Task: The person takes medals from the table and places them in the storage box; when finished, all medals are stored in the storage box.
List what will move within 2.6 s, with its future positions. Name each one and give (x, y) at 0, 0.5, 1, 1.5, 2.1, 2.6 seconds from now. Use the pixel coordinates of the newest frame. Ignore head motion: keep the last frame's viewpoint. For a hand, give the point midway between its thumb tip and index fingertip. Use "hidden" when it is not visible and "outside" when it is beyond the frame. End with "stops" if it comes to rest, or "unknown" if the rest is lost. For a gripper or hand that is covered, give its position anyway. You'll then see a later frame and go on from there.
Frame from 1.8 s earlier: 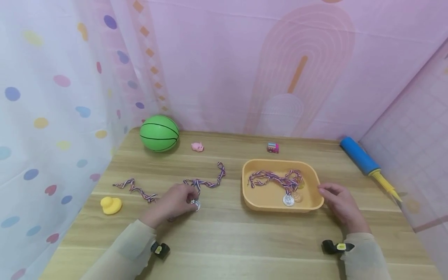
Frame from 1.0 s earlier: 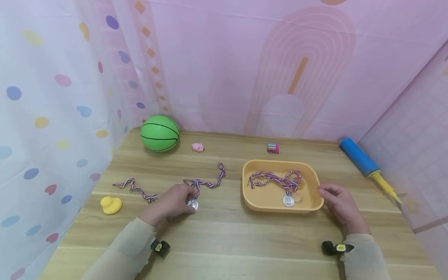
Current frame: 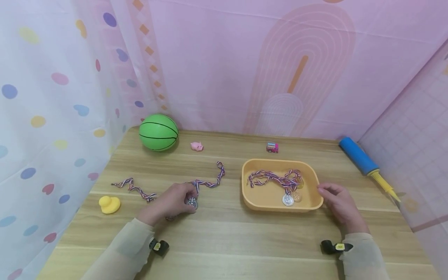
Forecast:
silver medal with striped ribbon: (193, 203) (194, 200) (198, 194) (199, 181) (217, 166) (242, 149)
left hand: (186, 204) (187, 199) (191, 188) (193, 174) (209, 159) (233, 142)

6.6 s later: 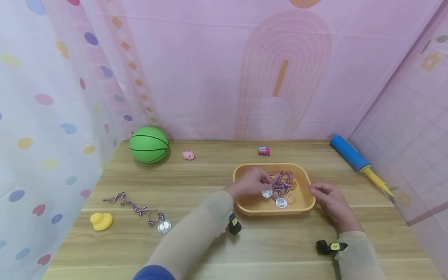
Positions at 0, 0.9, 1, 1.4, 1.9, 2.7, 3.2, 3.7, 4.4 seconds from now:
silver medal with striped ribbon: (267, 192) (268, 202) stops
silver medal with striped ribbon: (164, 227) (164, 227) (164, 227) (164, 227) (164, 227) (164, 227) (164, 227) (165, 225) (171, 218)
left hand: (261, 187) (259, 197) (259, 197) (258, 195) (251, 183) (158, 208) (147, 223) (155, 222) (163, 218)

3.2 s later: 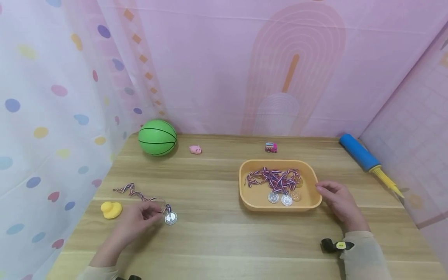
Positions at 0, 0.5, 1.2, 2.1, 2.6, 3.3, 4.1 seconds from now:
silver medal with striped ribbon: (171, 219) (172, 217) (177, 210) (194, 205) (204, 200) (210, 179) (238, 136)
left hand: (154, 214) (162, 214) (169, 210) (185, 202) (192, 197) (198, 175) (225, 132)

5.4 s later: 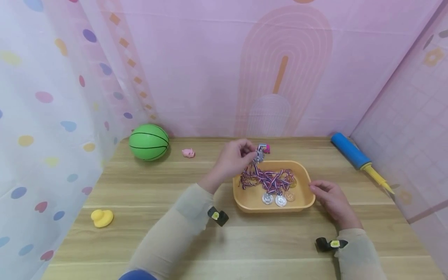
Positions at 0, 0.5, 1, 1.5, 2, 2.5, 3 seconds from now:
silver medal with striped ribbon: (258, 156) (260, 177) (259, 185) (258, 191) (259, 197) stops
left hand: (245, 154) (248, 173) (246, 180) (244, 187) (248, 191) (249, 193) (250, 194)

